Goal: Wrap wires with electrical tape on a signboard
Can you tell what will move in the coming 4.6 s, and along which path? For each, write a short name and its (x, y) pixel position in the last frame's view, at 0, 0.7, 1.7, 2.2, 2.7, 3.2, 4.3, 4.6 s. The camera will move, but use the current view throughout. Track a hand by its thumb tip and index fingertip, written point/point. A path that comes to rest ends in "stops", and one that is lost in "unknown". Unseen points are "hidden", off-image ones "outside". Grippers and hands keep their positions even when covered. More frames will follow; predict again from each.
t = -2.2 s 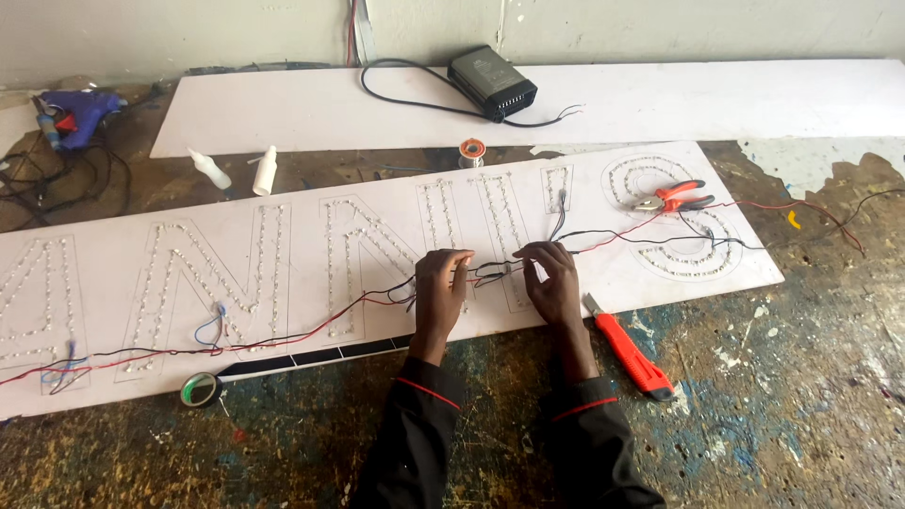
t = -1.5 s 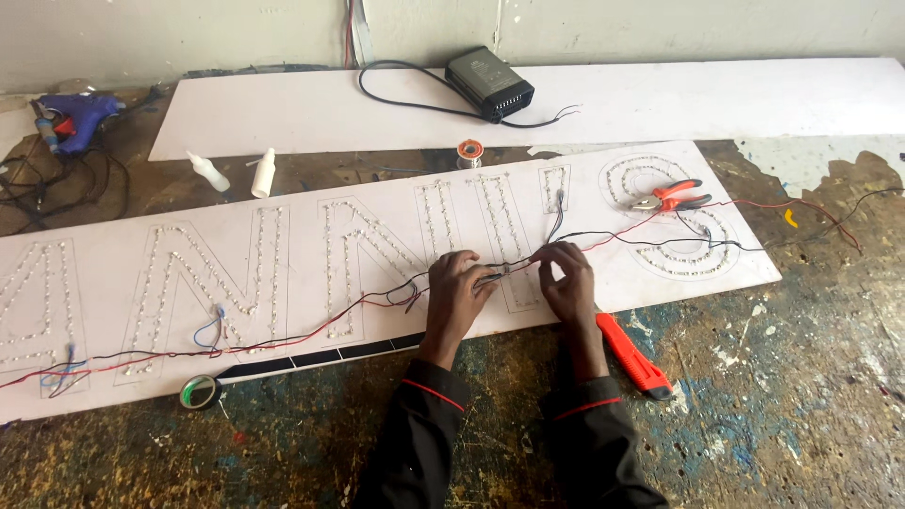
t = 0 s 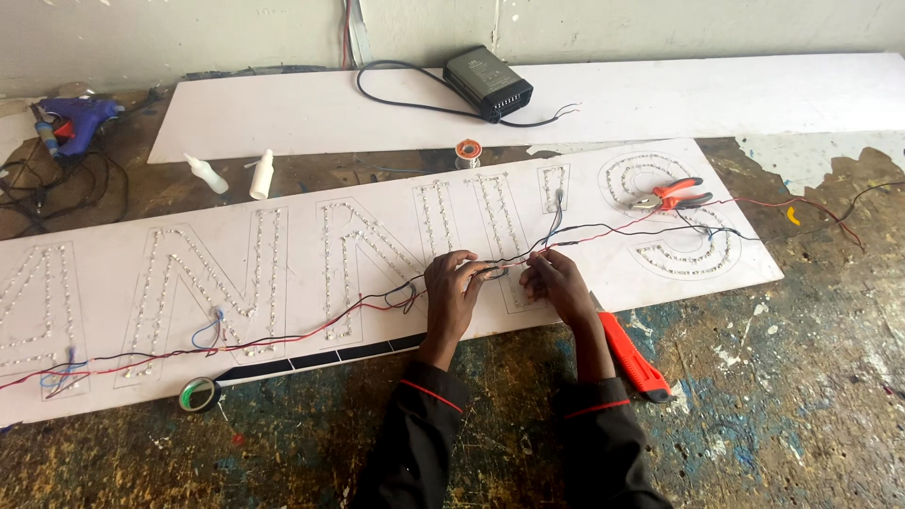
red and black wires: (458, 274) (458, 275) (458, 276) (458, 276) (459, 280) (460, 285) (462, 301) (438, 303)
left hand: (488, 273)/(488, 269) (488, 272)/(486, 268) (488, 273)/(485, 270) (487, 274)/(484, 271) (494, 283)/(491, 276) (488, 291)/(491, 269) (491, 308)/(495, 292) (466, 315)/(469, 303)
right hand: (532, 253)/(525, 262) (536, 259)/(528, 251) (524, 265)/(522, 274) (536, 268)/(529, 273) (525, 252)/(526, 246) (506, 269)/(506, 268) (493, 271)/(500, 272) (496, 273)/(498, 269)

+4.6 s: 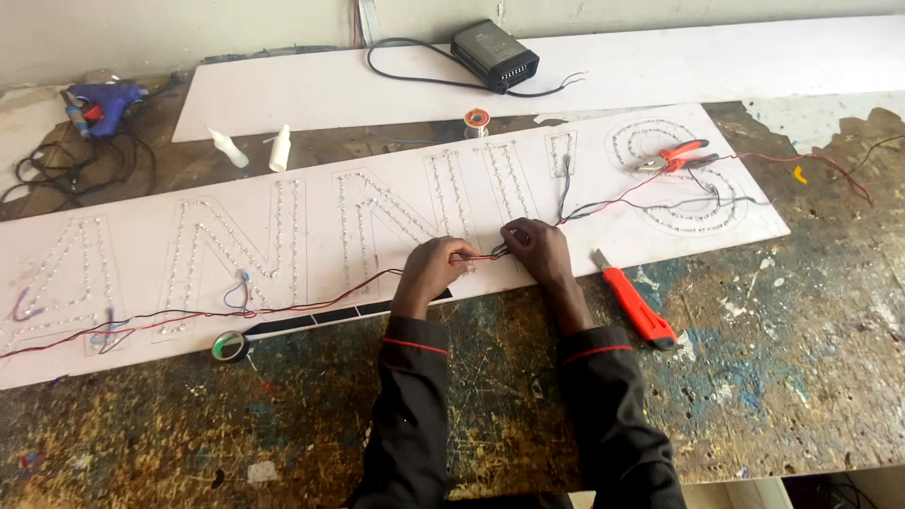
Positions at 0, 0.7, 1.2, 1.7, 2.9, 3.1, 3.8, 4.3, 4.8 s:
red and black wires: (447, 260) (438, 259) (426, 254) (428, 248) (422, 249) (426, 246) (431, 241) stops
left hand: (473, 270)/(476, 259) (440, 277)/(448, 252) (431, 267)/(430, 236) (435, 262)/(431, 260) (428, 254)/(433, 247) (427, 253)/(432, 246) (429, 249)/(433, 244) (432, 249)/(438, 245) (437, 250)/(442, 245)
right hand: (501, 231)/(504, 228) (483, 254)/(495, 253) (455, 255)/(459, 251) (456, 249)/(457, 247) (438, 250)/(436, 258) (440, 248)/(437, 258) (437, 266)/(442, 269) (440, 253)/(441, 251) (442, 254)/(445, 259)

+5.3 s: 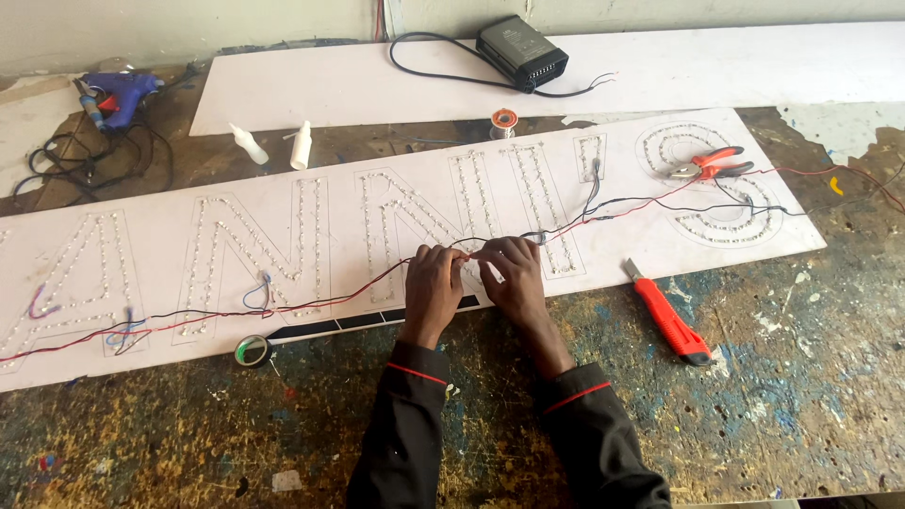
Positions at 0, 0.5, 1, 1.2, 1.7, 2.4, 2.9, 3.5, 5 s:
left hand: (461, 260)/(463, 258) (463, 266)/(463, 265) (463, 273)/(462, 273) (461, 275)/(461, 276) (462, 277)/(462, 277) (463, 267)/(462, 269) (461, 270)/(459, 270) (462, 266)/(466, 264) (453, 259)/(454, 259)

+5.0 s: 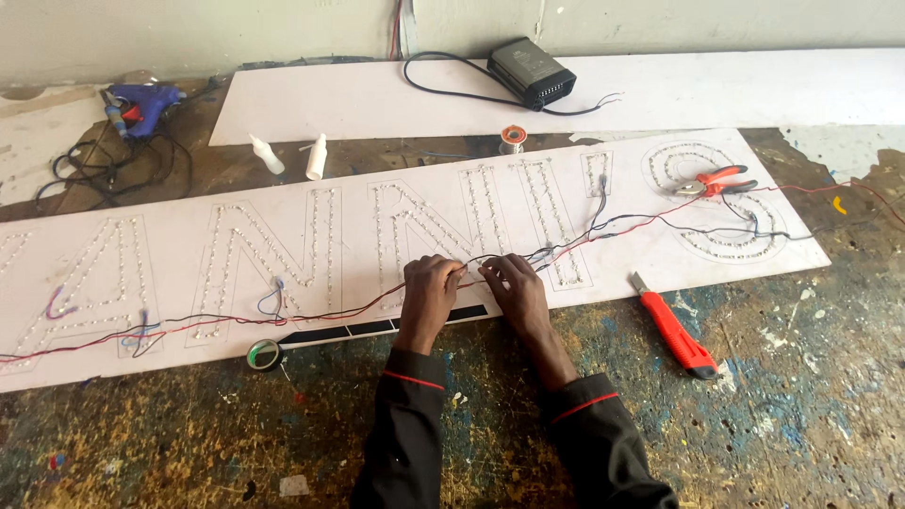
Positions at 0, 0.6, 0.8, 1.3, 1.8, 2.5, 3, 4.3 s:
left hand: (463, 270)/(463, 270) (467, 273)/(465, 274) (469, 275)/(457, 270) (493, 310)/(482, 312) (489, 312)/(483, 311) (490, 313)/(485, 311) (491, 309)/(483, 308) (457, 303)/(460, 313)
right hand: (481, 269)/(485, 267) (477, 273)/(477, 258) (496, 265)/(496, 243) (507, 256)/(517, 242) (507, 255)/(518, 243) (507, 254)/(515, 245) (506, 254)/(513, 247) (508, 257)/(511, 252)

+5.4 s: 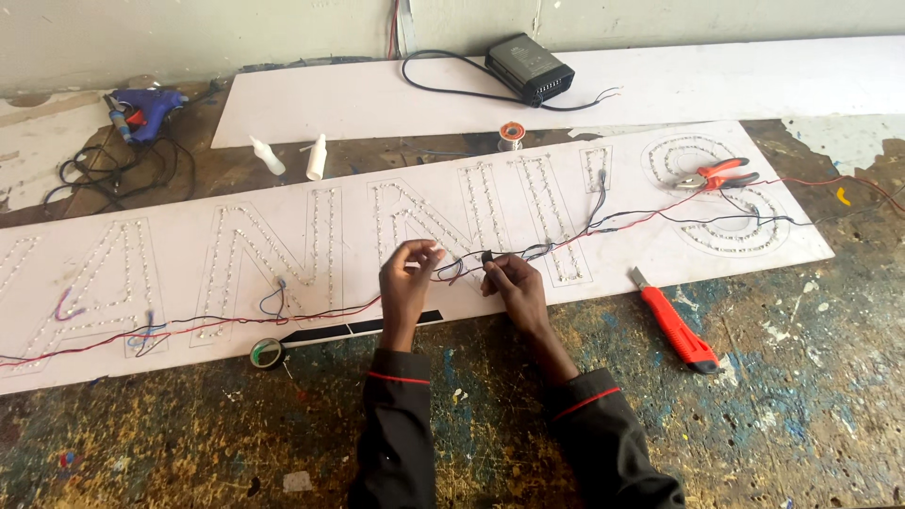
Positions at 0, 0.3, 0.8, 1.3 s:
piece of black electrical tape: (486, 257) (477, 265) (471, 267) (468, 268)
left hand: (444, 255)/(434, 247) (462, 266)/(456, 266) (459, 268)/(460, 268) (458, 274)/(462, 262)
right hand: (487, 264)/(483, 271) (477, 273)/(475, 278) (471, 274)/(469, 272) (467, 278)/(464, 269)

